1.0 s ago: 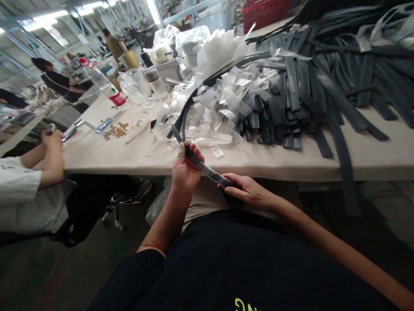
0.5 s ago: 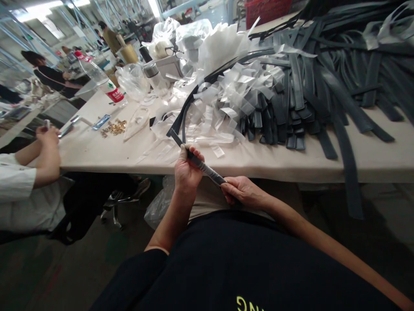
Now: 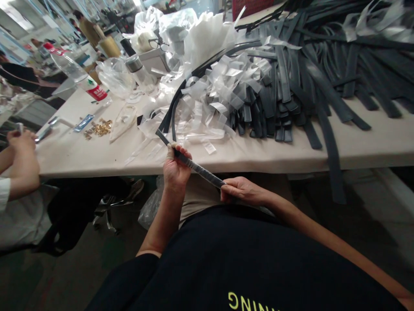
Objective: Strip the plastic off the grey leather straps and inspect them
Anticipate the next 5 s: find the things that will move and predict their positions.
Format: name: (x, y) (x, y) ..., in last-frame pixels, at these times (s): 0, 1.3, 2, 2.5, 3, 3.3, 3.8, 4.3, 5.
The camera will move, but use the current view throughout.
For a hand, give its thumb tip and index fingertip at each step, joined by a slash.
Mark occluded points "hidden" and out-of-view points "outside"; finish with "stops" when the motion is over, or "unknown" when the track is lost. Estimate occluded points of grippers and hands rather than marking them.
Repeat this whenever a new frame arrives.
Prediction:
grey leather strap: (330, 147) (330, 147) (331, 144) (319, 162) (348, 180) (330, 184) (271, 183) (247, 173) (278, 155)
clear plastic sleeve: hidden hidden hidden hidden hidden hidden (205, 137) (203, 163) (243, 177)
left hand: (167, 146)/(171, 145) outside (241, 187)/(242, 187) (339, 140)/(340, 151) (324, 208)/(317, 217) (278, 209)/(278, 207) (204, 139)/(203, 141) (207, 166)/(207, 167) (217, 187)/(221, 180)

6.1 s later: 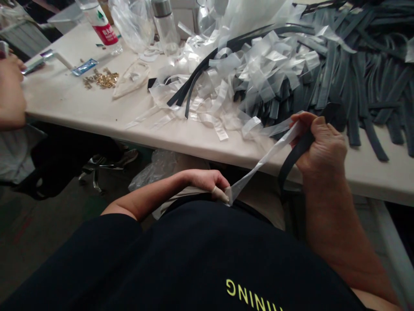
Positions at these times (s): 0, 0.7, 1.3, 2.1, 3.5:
grey leather strap: (294, 155) (289, 164) (237, 177) (239, 184) (192, 175)
clear plastic sleeve: (254, 171) (91, 134) (211, 165) (213, 166) (154, 154)
left hand: (229, 208)/(229, 204) (14, 131)/(27, 127) (213, 162)/(213, 163) (222, 165)/(222, 169) (168, 162)/(171, 161)
right hand: (315, 116)/(301, 116) (294, 153)/(274, 163) (234, 175)/(227, 182) (229, 182)/(225, 193) (219, 194)/(222, 204)

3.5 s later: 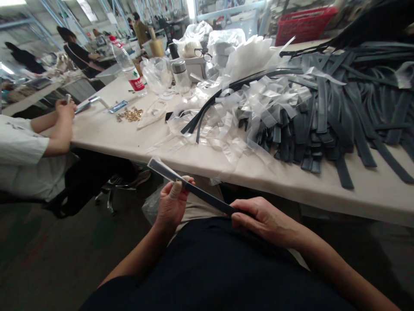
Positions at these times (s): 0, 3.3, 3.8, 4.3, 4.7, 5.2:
grey leather strap: (204, 195) outside hidden outside outside (327, 238)
clear plastic sleeve: (171, 175) outside outside outside (371, 217) (321, 227)

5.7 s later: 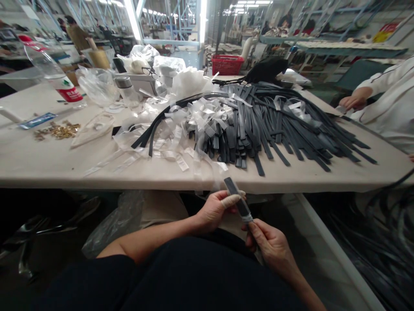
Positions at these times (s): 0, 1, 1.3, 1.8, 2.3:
grey leather strap: (242, 206) (237, 198) (238, 199) (240, 206) (239, 205)
clear plastic sleeve: (244, 210) (241, 205) (241, 206) (241, 207) (238, 199)
right hand: (247, 220)/(243, 230) (244, 216)/(239, 223) (244, 216)/(239, 224) (243, 218)/(237, 220) (240, 213)/(238, 223)

